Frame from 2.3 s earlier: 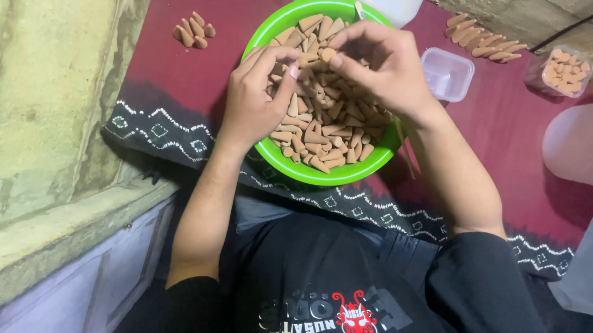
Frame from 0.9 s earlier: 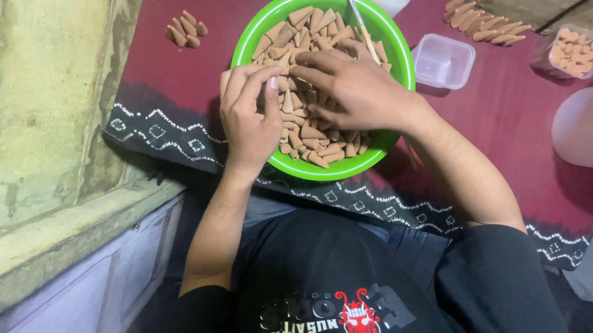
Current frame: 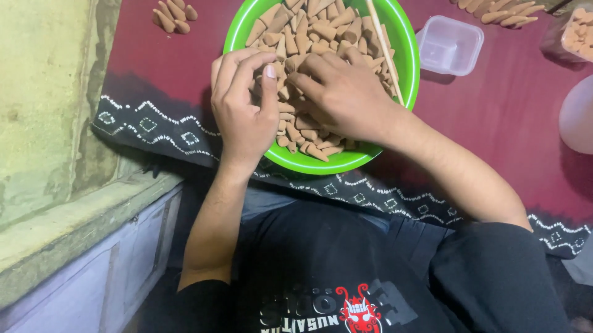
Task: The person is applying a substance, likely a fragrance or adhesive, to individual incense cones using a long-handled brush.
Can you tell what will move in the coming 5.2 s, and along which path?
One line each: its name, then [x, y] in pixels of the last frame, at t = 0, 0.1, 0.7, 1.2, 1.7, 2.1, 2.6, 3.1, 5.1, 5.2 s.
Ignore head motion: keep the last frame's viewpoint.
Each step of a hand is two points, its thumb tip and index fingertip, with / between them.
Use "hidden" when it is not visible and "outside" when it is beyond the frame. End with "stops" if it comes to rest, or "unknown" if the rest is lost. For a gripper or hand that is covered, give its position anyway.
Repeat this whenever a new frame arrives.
long wooden-handled brush: [391, 69] [391, 69] [391, 69] [391, 69] [391, 69] [391, 69] [391, 69] [391, 69] hidden [408, 31]
tan incense cone: hidden hidden hidden hidden hidden hidden hidden [283, 79] [283, 49] [282, 47]
left hand: [268, 67]/[276, 58] [269, 67]/[275, 59] [270, 68]/[275, 61] [240, 66]/[248, 46] [245, 64]/[251, 46] [250, 63]/[256, 47] [245, 64]/[254, 48] [248, 64]/[249, 47] [292, 64]/[274, 39] [289, 63]/[272, 35]
right hand: [300, 112]/[297, 78] [299, 105]/[299, 79] [342, 70]/[334, 61] [275, 128]/[260, 81] [275, 129]/[266, 102] [299, 117]/[296, 100] [284, 101]/[260, 76] [290, 81]/[287, 65] unknown

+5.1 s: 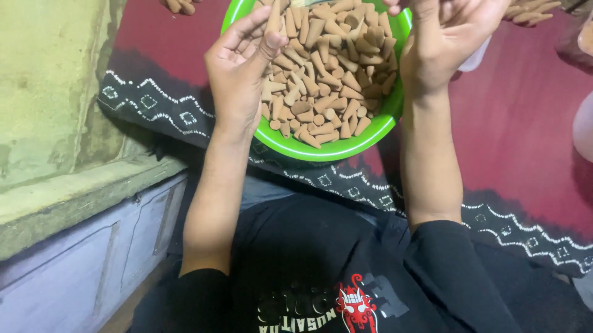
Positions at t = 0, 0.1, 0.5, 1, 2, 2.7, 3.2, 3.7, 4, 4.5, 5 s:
long wooden-handled brush: hidden outside [443, 1] [427, 19] [430, 14] [431, 24] [432, 22] [435, 18] [436, 19] [440, 11] [440, 12]
tan incense cone: [274, 20] [273, 18] [275, 20] [271, 23] [282, 34] [283, 35] [284, 36] stops
left hand: [282, 35]/[267, 11] [279, 33]/[265, 7] [282, 34]/[268, 8] [277, 29]/[271, 2] [282, 31]/[283, 4] [282, 35]/[282, 5] [285, 38]/[284, 7] [288, 35]/[287, 8] [295, 41]/[291, 14] [298, 45]/[290, 17] [288, 37]/[288, 10]

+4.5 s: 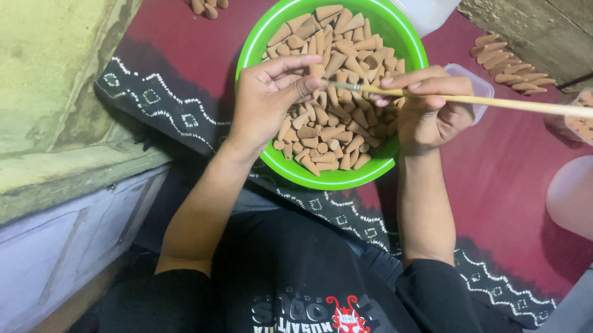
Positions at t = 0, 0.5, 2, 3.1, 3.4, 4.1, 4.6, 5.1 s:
long wooden-handled brush: [468, 99] [468, 99] [465, 105] [485, 93] [485, 93] [493, 104] [504, 94] [512, 88]
tan incense cone: [316, 75] [312, 74] [313, 77] [313, 74] [313, 74] [315, 77] [309, 78] [315, 92]
left hand: [321, 85]/[318, 56] [314, 75]/[317, 49] [323, 88]/[313, 67] [321, 75]/[318, 55] [319, 72]/[319, 46] [313, 74]/[323, 49] [314, 81]/[314, 54] [327, 87]/[314, 71]
right hand: [433, 97]/[418, 91] [433, 96]/[416, 89] [423, 101]/[408, 95] [436, 103]/[407, 96] [429, 104]/[405, 99] [416, 86]/[407, 83] [431, 97]/[412, 91] [449, 100]/[426, 95]

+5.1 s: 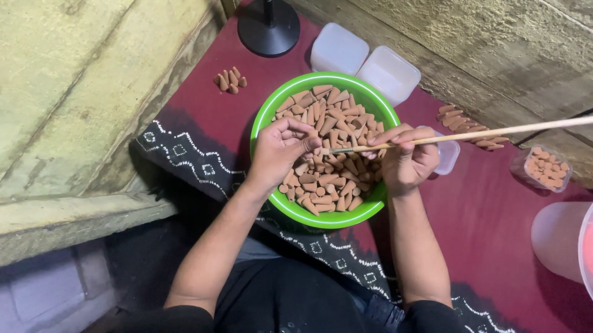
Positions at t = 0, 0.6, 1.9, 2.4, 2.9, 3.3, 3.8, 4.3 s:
long wooden-handled brush: [454, 137] [450, 148] [450, 140] [447, 139] [447, 143] [443, 133] [443, 131] [442, 125]
left hand: [322, 138]/[312, 128] [318, 132]/[316, 122] [303, 134]/[316, 115] [306, 136]/[317, 118] [305, 137]/[315, 116] [306, 136]/[317, 114] [312, 140]/[319, 118] [313, 137]/[319, 117]
right hand: [412, 146]/[397, 144] [406, 146]/[393, 143] [381, 145]/[372, 144] [392, 140]/[380, 138] [392, 140]/[379, 138] [400, 144]/[386, 141] stops

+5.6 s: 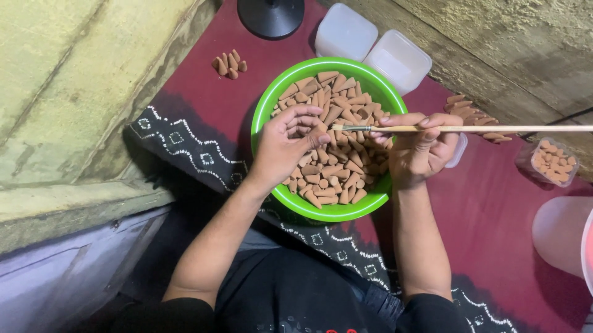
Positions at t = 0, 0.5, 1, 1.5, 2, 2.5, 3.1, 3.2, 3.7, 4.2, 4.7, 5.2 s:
long wooden-handled brush: [465, 129] [468, 130] [469, 133] [471, 141] [470, 133] [474, 143] [482, 133] [488, 135] [492, 135] [482, 144] [476, 154] [472, 151]
left hand: [329, 135]/[319, 110] [330, 136]/[326, 116] [331, 138]/[332, 122] [330, 136]/[333, 122] [330, 135]/[334, 122] [330, 135]/[334, 124] [341, 145]/[338, 127] [339, 144]/[337, 126] [335, 133]/[336, 126] [328, 128]/[340, 130] [319, 125]/[335, 128] [316, 122]/[333, 123]
right hand: [441, 135]/[429, 127] [395, 137]/[403, 133] [388, 135]/[395, 133] [396, 135]/[400, 133] [390, 136]/[395, 135] [399, 136]/[400, 134] [398, 135]/[399, 134] [398, 133]/[400, 133] [397, 137]/[398, 136] [390, 140]/[390, 137] [394, 132]/[394, 129] [372, 145]/[376, 143]

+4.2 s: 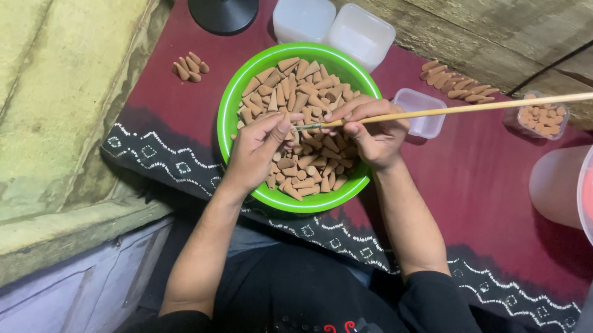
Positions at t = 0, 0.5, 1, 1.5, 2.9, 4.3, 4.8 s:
long wooden-handled brush: [440, 111] [437, 123] [432, 120] [440, 114] [467, 100] [445, 102] [426, 108]
tan incense cone: [290, 130] [286, 129] [284, 127] [288, 117] [300, 125] [304, 125] [296, 128]
left hand: [286, 119]/[301, 119] [279, 117]/[297, 118] [275, 115]/[294, 113] [287, 118]/[291, 110] [310, 133]/[302, 115] [299, 127]/[309, 118] [293, 124]/[309, 118]
right hand: [347, 122]/[349, 118] [351, 112]/[353, 109] [330, 130]/[336, 126] [357, 113]/[357, 107] [364, 106]/[363, 106] [381, 113]/[373, 111] [379, 121]/[369, 117]

